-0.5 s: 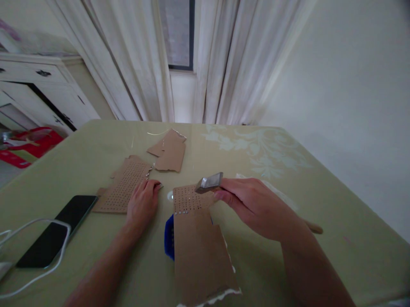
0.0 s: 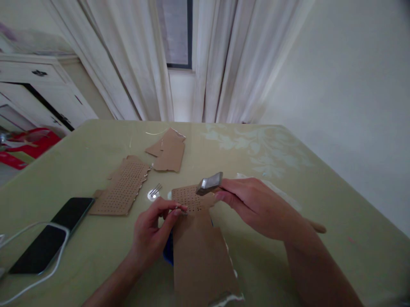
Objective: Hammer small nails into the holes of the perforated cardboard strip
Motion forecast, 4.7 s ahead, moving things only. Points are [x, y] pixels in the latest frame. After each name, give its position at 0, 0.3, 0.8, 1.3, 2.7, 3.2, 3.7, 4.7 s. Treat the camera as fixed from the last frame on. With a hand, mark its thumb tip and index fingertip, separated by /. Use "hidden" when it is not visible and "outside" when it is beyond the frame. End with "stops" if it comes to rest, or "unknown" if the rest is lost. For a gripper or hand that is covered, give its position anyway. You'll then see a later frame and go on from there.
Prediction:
steel hammer with wooden handle: [210, 183] [206, 187] [204, 190] [203, 191] [202, 194] [197, 198] [193, 202] [191, 203]
small silver nail: [180, 209] [183, 209] [184, 211] [185, 213] [193, 213] [190, 214] hidden hidden
left hand: [176, 209]/[177, 209] [179, 211]/[184, 209] [180, 212]/[186, 211] [180, 213]/[188, 211] [188, 212]/[193, 214] [188, 213]/[191, 217] [193, 228]/[188, 197] [192, 227]/[186, 195]
right hand: [216, 192]/[214, 201] [210, 196]/[210, 204] [209, 199]/[210, 205] [208, 200]/[210, 206] [209, 205]/[208, 211] [205, 210]/[205, 215] [203, 211]/[203, 216] [197, 213]/[196, 217]

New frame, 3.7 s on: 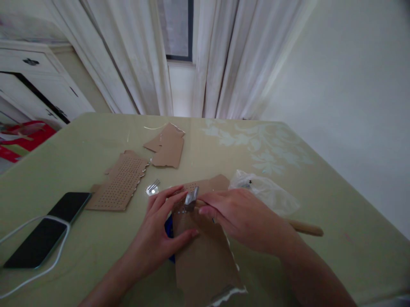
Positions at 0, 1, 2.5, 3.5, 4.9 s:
steel hammer with wooden handle: [192, 199] [189, 200] [194, 199] [283, 171] [276, 167]
left hand: [191, 224]/[187, 194] [191, 223]/[185, 191] [189, 213]/[188, 198] [187, 212]/[185, 198] [180, 212]/[183, 198]
right hand: [202, 208]/[202, 213] [196, 210]/[195, 214] [202, 206]/[202, 209] [246, 161]/[258, 182] [241, 168]/[252, 184]

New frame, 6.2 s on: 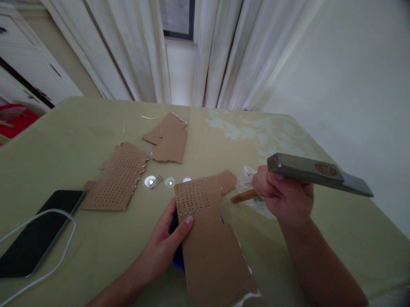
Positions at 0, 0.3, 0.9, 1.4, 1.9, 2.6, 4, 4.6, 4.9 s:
steel hammer with wooden handle: [315, 173] [315, 173] [315, 173] [315, 173] [315, 174] [315, 175] [288, 175] [274, 178] [247, 192]
long cardboard strip with perforated end: [209, 240] [209, 240] [209, 240] [210, 241] [210, 241] [204, 248] [209, 255] stops
small silver nail: hidden hidden hidden hidden hidden hidden [158, 181] [193, 200] [196, 210]
left hand: [191, 212]/[189, 193] [191, 212]/[190, 193] [190, 212]/[188, 194] [189, 212]/[173, 187] [189, 213]/[170, 186] [189, 213]/[179, 186] [154, 182]/[155, 184] [193, 200]/[194, 199] [193, 210]/[198, 213]
right hand: [269, 173]/[273, 189] [268, 173]/[274, 190] [269, 172]/[273, 190] [269, 172]/[273, 189] [268, 172]/[273, 192] [267, 172]/[272, 192] [251, 175]/[254, 189] [253, 185]/[254, 196] [238, 199]/[243, 212]

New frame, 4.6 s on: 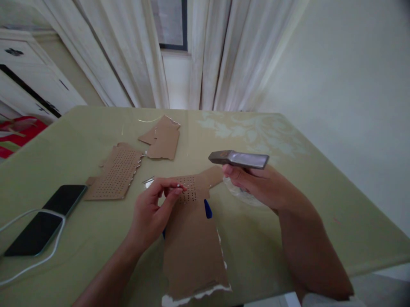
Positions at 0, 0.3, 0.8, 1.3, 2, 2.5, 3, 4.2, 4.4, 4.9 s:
steel hammer with wooden handle: [238, 159] [221, 174] [217, 172] [214, 177] [208, 181] [213, 182] [199, 185] [200, 188] [200, 189] [194, 191]
small silver nail: [179, 187] [181, 194] [185, 197] [186, 197] [187, 199] [188, 200] hidden hidden hidden hidden
left hand: [178, 187]/[180, 187] [178, 196]/[182, 198] [182, 198]/[187, 201] [182, 198]/[186, 202] [183, 200]/[189, 201] [183, 200]/[188, 203] [184, 201]/[189, 205] [193, 213]/[193, 194] [193, 213]/[193, 193] [188, 207]/[189, 188]
right hand: [220, 165]/[225, 177] [212, 181]/[217, 192] [209, 181]/[220, 194] [206, 187]/[214, 197] [202, 189]/[210, 203] [199, 192]/[197, 194] [197, 193]/[199, 196] unknown

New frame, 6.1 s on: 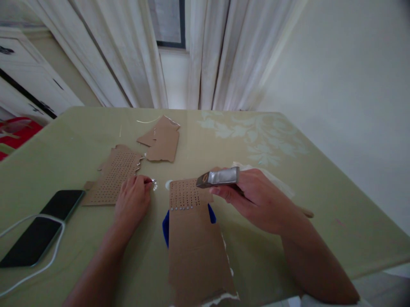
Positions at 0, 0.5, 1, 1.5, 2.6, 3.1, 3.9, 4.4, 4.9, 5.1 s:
steel hammer with wooden handle: [218, 177] [218, 178] [215, 184] [213, 186] [210, 191] [219, 187] [214, 195] [212, 193] [198, 200] [217, 194]
small silver nail: [152, 181] [188, 198] [195, 201] [196, 203] [196, 205] [197, 206] hidden hidden hidden [196, 209]
left hand: [149, 182]/[150, 183] [185, 201]/[189, 201] [190, 202]/[193, 202] [190, 203]/[195, 204] [191, 205]/[195, 212] [191, 207]/[195, 211] [194, 211]/[197, 203] [198, 219]/[198, 200] [198, 219]/[198, 201] [171, 191]/[170, 183]
right hand: [210, 187]/[212, 195] [209, 189]/[214, 196] [208, 192]/[214, 200] [208, 194]/[214, 200] [205, 202]/[210, 207] [206, 200]/[203, 201] [207, 206]/[204, 205] [202, 205]/[202, 207] [201, 209]/[208, 214] [207, 203]/[212, 209]

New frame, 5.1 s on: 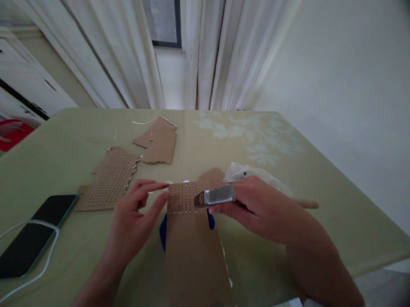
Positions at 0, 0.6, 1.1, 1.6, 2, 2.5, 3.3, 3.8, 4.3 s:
small silver nail: [150, 187] [157, 182] [194, 209] [197, 208] [199, 209] [200, 209] [201, 210] [201, 210] hidden
left hand: [167, 194]/[167, 186] [154, 185]/[154, 184] [190, 208]/[195, 209] [193, 208]/[198, 210] [192, 209]/[198, 210] [191, 209]/[198, 209] [192, 210]/[198, 212] stops
right hand: [205, 207]/[210, 212] [211, 203]/[222, 210] [213, 199]/[223, 209] [211, 201]/[219, 210] [212, 201]/[219, 209] [210, 202]/[215, 210] stops

